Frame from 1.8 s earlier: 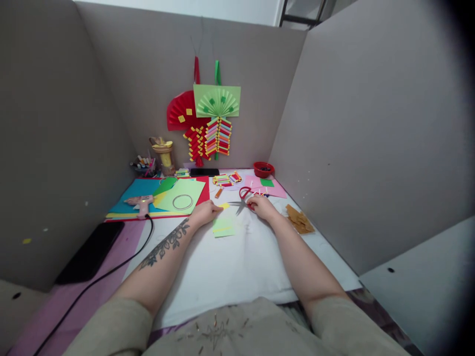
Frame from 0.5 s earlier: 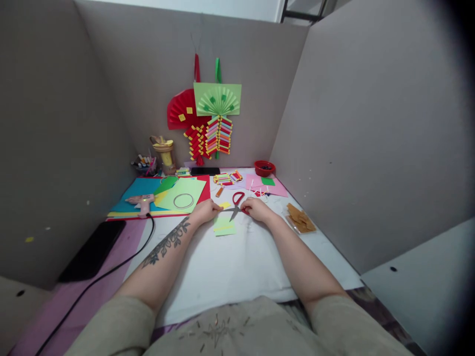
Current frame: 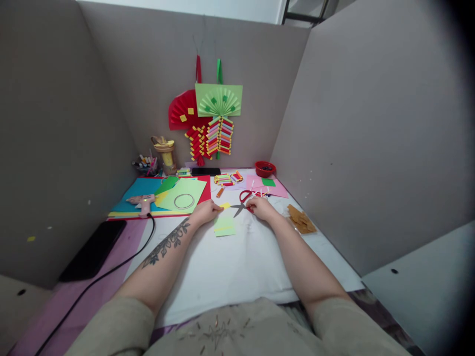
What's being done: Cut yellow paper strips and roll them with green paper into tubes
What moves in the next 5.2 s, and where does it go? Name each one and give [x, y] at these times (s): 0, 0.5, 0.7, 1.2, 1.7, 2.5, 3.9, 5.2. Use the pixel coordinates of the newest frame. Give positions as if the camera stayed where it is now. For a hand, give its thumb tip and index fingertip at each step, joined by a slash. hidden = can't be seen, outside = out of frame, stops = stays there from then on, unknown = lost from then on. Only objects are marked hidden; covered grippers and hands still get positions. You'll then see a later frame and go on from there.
red-handled scissors: [243, 203] [237, 204] [237, 204] [235, 204] [235, 203] [257, 191] [258, 197] [258, 197]
thin tape roll: [184, 201] [184, 201] [184, 201] [184, 201] [184, 201] [184, 201] [183, 201] [225, 212]
left hand: [220, 210]/[223, 210] [220, 209]/[222, 210] [220, 209]/[222, 211] [219, 210]/[222, 210] [220, 209]/[222, 210] [217, 210]/[217, 212] [190, 207]/[193, 207] [216, 214]/[217, 213]
right hand: [252, 207]/[245, 208] [246, 209]/[239, 211] [247, 209]/[239, 211] [246, 209]/[237, 211] [244, 210]/[235, 212] [252, 198]/[247, 193] [230, 216]/[225, 217] [230, 207]/[225, 200]

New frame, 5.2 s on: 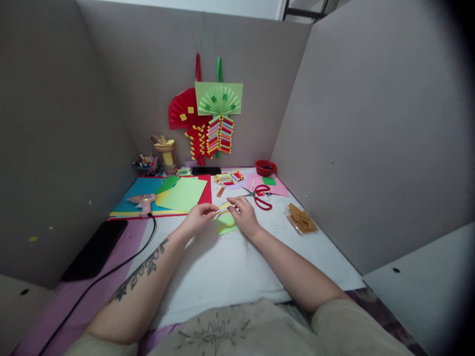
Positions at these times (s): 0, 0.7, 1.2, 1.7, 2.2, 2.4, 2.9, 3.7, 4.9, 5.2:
thin tape roll: [226, 213] [227, 215] [227, 215] [224, 212] [220, 215] [220, 216] [193, 205] stops
left hand: [217, 214]/[218, 213] [220, 214]/[218, 217] [220, 213]/[217, 217] [217, 213]/[216, 215] [212, 208]/[212, 211] [213, 207]/[213, 210] [215, 221]/[214, 224] [219, 237]/[221, 227] [221, 236]/[222, 233] [221, 237]/[222, 233]
right hand: [230, 207]/[226, 200] [234, 205]/[228, 203] [234, 205]/[231, 207] [233, 206]/[231, 207] [235, 204]/[236, 207] [233, 205]/[235, 206] [235, 204]/[237, 206] [226, 214]/[231, 213] stops

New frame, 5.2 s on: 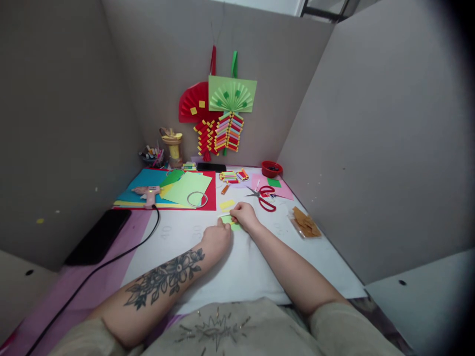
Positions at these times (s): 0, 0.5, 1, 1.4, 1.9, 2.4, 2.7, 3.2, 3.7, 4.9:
small light green paper: [231, 222] [231, 222] [231, 222] [231, 222] [231, 222] [231, 222] [231, 222] [229, 223] [227, 213] [234, 208]
left hand: [224, 233]/[224, 230] [223, 234]/[225, 228] [224, 232]/[227, 229] [224, 234]/[227, 229] [224, 233]/[226, 229] [222, 232]/[225, 227] [220, 229]/[222, 226] [217, 220]/[220, 217] [193, 208]/[195, 204] [199, 209]/[201, 207]
right hand: [231, 213]/[234, 212] [231, 213]/[233, 213] [234, 213]/[234, 214] [234, 213]/[234, 215] [233, 213]/[234, 214] [231, 219]/[222, 217] [236, 217]/[230, 216] [234, 215]/[234, 213] [236, 206]/[237, 208] [241, 201]/[240, 199]

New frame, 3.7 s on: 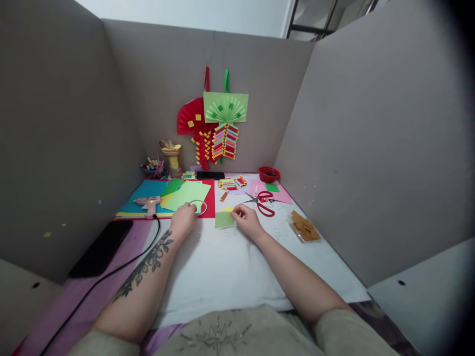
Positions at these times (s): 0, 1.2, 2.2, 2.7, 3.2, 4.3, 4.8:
thin tape roll: [197, 207] [198, 208] [214, 205] [223, 213] [224, 217] [189, 205] [189, 205]
left hand: [192, 216]/[195, 212] [198, 217]/[201, 215] [213, 213]/[214, 214] [221, 220]/[223, 221] [219, 220]/[220, 224] [217, 225]/[223, 226] [214, 224]/[218, 225]
right hand: [234, 213]/[235, 215] [239, 207]/[238, 206] [229, 235]/[218, 228] [230, 214]/[226, 208] [234, 213]/[232, 215] [238, 209]/[237, 202] [230, 213]/[228, 203]

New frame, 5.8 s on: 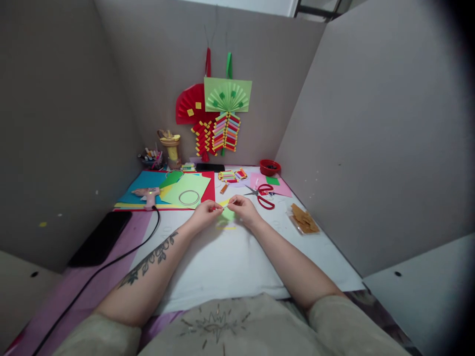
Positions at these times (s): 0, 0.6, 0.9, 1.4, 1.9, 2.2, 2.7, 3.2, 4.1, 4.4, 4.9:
left hand: [223, 209]/[223, 209] [220, 222]/[223, 222] stops
right hand: [229, 205]/[231, 204] [226, 221]/[229, 219] [227, 221]/[228, 220] [228, 221]/[228, 221] [229, 221]/[228, 221] [227, 216]/[230, 223] [234, 207]/[236, 218] [236, 216]/[237, 218] [240, 213]/[240, 209] [234, 224]/[226, 224] [244, 216]/[238, 217]

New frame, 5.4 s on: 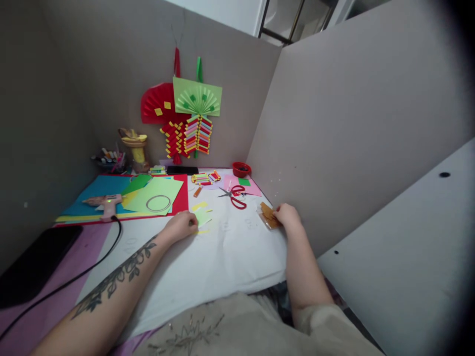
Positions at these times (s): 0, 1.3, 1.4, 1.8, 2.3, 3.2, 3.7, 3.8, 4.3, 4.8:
left hand: [195, 227]/[196, 227] [194, 227]/[196, 229] [194, 227]/[195, 228] [184, 217]/[187, 216] [188, 220]/[189, 212] [190, 215]/[191, 214] [190, 212]/[189, 209] [190, 211]/[189, 208] [188, 210]/[189, 211] [195, 211]/[195, 213]

